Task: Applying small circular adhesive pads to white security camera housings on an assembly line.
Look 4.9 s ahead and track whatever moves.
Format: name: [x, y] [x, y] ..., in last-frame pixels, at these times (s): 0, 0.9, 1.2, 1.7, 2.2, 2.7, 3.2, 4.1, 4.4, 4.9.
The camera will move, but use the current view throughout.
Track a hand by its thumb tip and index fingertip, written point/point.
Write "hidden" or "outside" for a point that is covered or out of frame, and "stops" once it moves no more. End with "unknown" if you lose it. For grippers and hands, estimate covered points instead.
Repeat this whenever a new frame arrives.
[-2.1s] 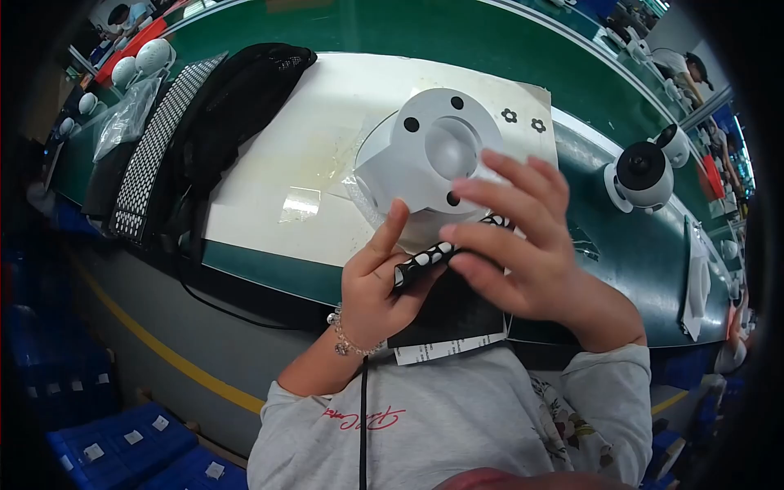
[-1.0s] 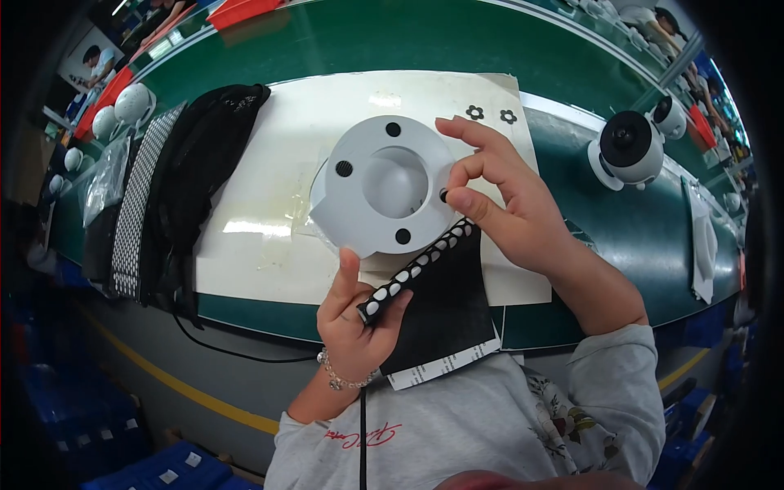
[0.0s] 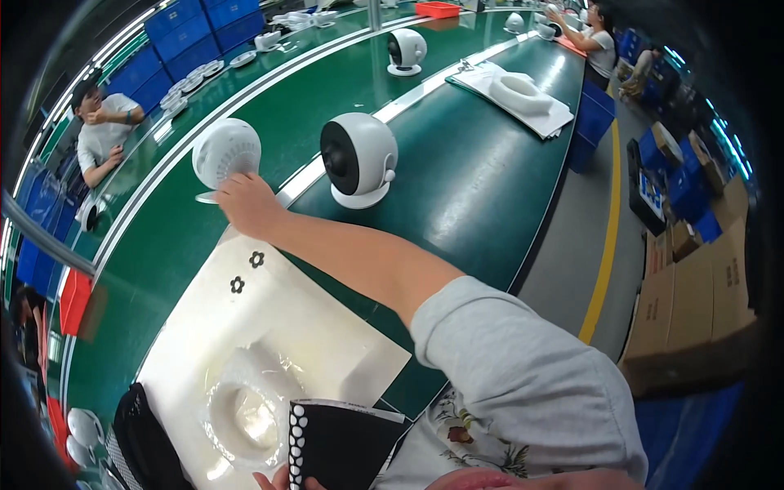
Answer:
black adhesive pad sheet: [343, 443] [344, 444] [342, 442] [313, 456] [327, 454] [322, 456] [322, 462] [325, 444] stops
white camera housing: [227, 157] [224, 189] stops
white camera housing: [359, 157] [341, 157] [238, 370] [229, 411] [229, 411] [229, 411] [229, 411] [225, 421] [215, 448] [220, 432]
left hand: [309, 477]/[275, 475] [317, 466]/[299, 466] [325, 461]/[307, 465] [293, 461]/[278, 460] [301, 462]/[295, 464] [297, 460]/[290, 462] [308, 454]/[300, 461] [312, 445]/[293, 455] [308, 444]/[291, 451] [310, 445]/[289, 447]
right hand: [221, 204]/[218, 200] [356, 210]/[356, 189] [206, 323]/[201, 304] [312, 423]/[266, 387] [313, 410]/[288, 393] [305, 385]/[276, 382] [306, 428]/[274, 454] [193, 405]/[126, 395] [192, 434]/[139, 418] [224, 444]/[174, 437]

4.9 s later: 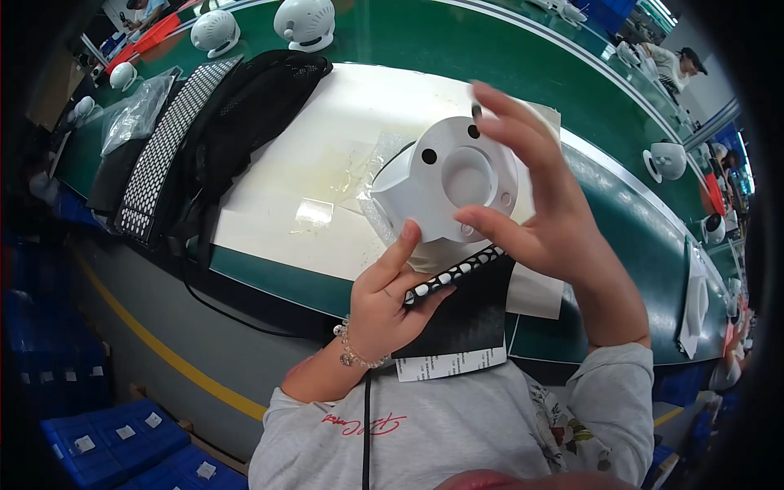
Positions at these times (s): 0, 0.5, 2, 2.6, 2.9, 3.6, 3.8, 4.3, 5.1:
black adhesive pad sheet: [458, 311] [457, 311] [431, 283] [396, 270] [401, 267] [390, 260] stops
white camera housing: [441, 190] [445, 184] [505, 148] [579, 102] [594, 130] stops
white camera housing: [305, 21] [305, 21] [305, 21] [305, 21] [305, 21] [378, 61] [358, 146] [374, 155] [374, 155]
left hand: [442, 289]/[435, 271] [439, 284]/[433, 267] [401, 271]/[367, 223] [366, 254]/[342, 248] [376, 259]/[358, 251] [368, 255]/[362, 239] [369, 254]/[359, 239] [366, 239]/[351, 217] [363, 239]/[350, 239]
right hand: [475, 207]/[477, 139] [477, 237]/[481, 220] [454, 168]/[439, 160] [546, 124]/[548, 124] [425, 95]/[420, 92] [413, 33]/[416, 39] [388, 101]/[384, 111] [424, 244]/[424, 200] [435, 222]/[439, 213]

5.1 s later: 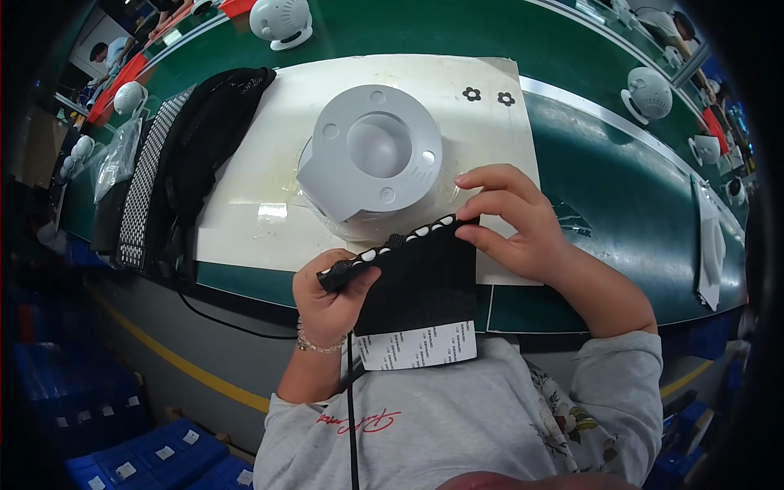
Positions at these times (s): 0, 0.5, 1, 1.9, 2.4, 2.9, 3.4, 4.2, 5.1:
black adhesive pad sheet: [414, 292] [417, 289] [417, 289] [422, 271] [420, 265] stops
white camera housing: [371, 157] [371, 157] [371, 157] [363, 150] [335, 145] [351, 136] [337, 128] [354, 116] [445, 33]
left hand: [375, 266]/[359, 267] [382, 265]/[367, 264] [390, 265]/[371, 267] [397, 259]/[377, 250] [393, 250]/[379, 239] [396, 244]/[380, 232] [392, 242]/[377, 234] [392, 244]/[372, 240] [386, 256]/[363, 246]
right hand: [465, 234]/[470, 223] [455, 254]/[456, 255] [443, 234]/[454, 229] [407, 97]/[403, 14] [357, 114]/[340, 48] [420, 144]/[414, 124] [422, 176]/[410, 168] [443, 143]/[435, 138] [504, 82]/[486, 63]

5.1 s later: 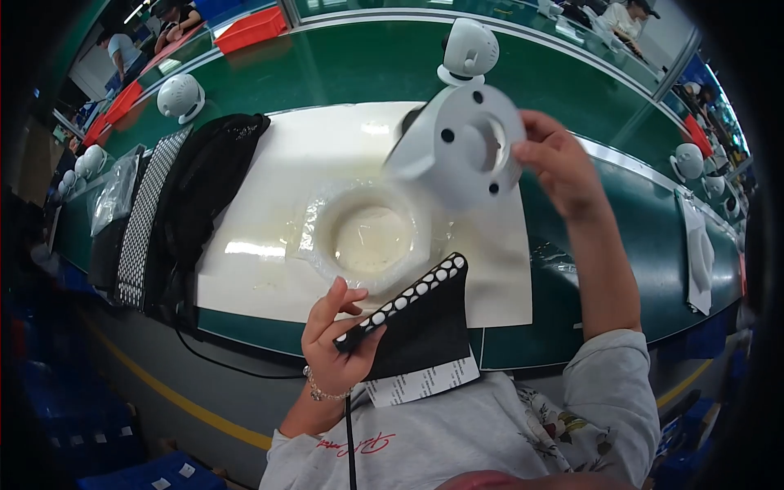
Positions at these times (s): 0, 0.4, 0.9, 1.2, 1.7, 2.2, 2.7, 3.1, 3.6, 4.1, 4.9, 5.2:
black adhesive pad sheet: [416, 331] [421, 328] [419, 328] [420, 331] [418, 334] [399, 337] [402, 341] [402, 343] [406, 338] [416, 334] stops
white camera housing: [458, 145] [595, 99] [629, 118] stops
white camera housing: [469, 50] [469, 50] [521, 53] [541, 60] [374, 204] [360, 215] [360, 215] [360, 215] [360, 215] [364, 217] [356, 231] [350, 235]
left hand: [384, 324]/[362, 317] [385, 329]/[369, 317] [384, 328]/[368, 315] [384, 327]/[363, 315] [383, 323]/[373, 310] [368, 316]/[354, 313] [366, 317]/[353, 322] [375, 315]/[362, 315] [382, 318]/[362, 314] [391, 322]/[360, 324] stops
right hand: [507, 153]/[489, 128] [566, 125]/[564, 120] [487, 90]/[494, 79] [511, 89]/[515, 80] [420, 127]/[408, 134] [435, 296]/[429, 260] [439, 295]/[443, 281] [424, 296]/[419, 301] [422, 271]/[438, 236] [378, 157]/[366, 75] [340, 194]/[312, 127] [360, 211]/[314, 162]

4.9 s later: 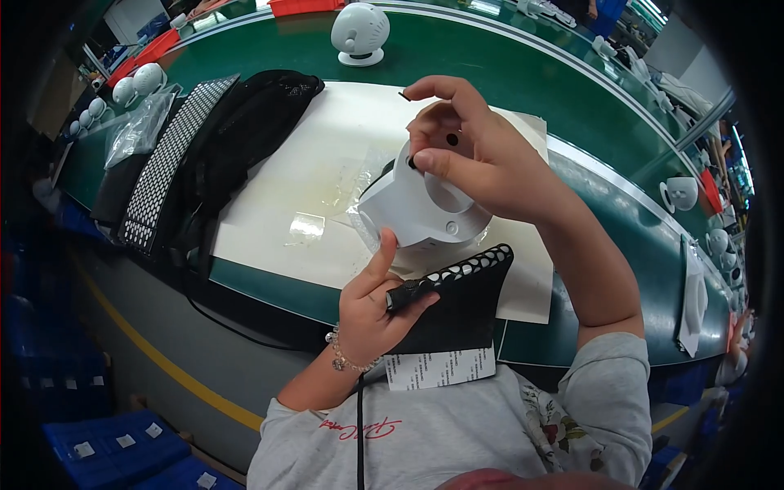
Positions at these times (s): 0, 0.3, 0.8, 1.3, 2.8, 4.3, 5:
white camera housing: [419, 202] [413, 205] [420, 193] [430, 190] [450, 190] [648, 146] [648, 146]
white camera housing: [360, 32] [360, 32] [360, 32] [360, 32] [360, 32] [532, 71] [426, 198]
right hand: [427, 161]/[411, 96] [444, 181]/[415, 125] [462, 233]/[460, 227] [461, 296]/[464, 281] [482, 199]/[464, 194] [512, 92]/[517, 86] [469, 187]/[460, 162]

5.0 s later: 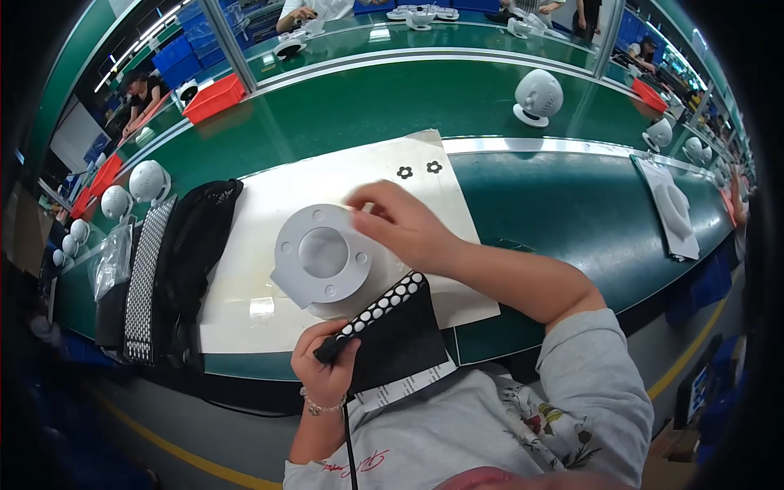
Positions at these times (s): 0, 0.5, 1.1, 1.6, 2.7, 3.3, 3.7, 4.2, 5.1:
black adhesive pad sheet: [392, 343] [385, 341] [387, 358] [389, 327] [395, 337] [393, 335] [391, 341] [391, 344] [387, 351]
white camera housing: [323, 255] [325, 251] [325, 251] [325, 251] [326, 251] [318, 258] [314, 257] [326, 249] [341, 242]
left hand: [360, 338]/[343, 334] [355, 328]/[343, 321] [370, 332]/[359, 325] [371, 333]/[360, 324] [371, 334]/[362, 321] [372, 330]/[360, 318] [373, 329]/[359, 319] [374, 325]/[355, 313] [367, 331]/[364, 315]
right hand: [355, 232]/[348, 211] [405, 298]/[396, 274] [384, 332]/[377, 324] [389, 365]/[374, 377] [341, 203]/[314, 142] [309, 228]/[282, 184] [329, 238]/[287, 225] [355, 273]/[359, 268] [379, 334]/[370, 324]

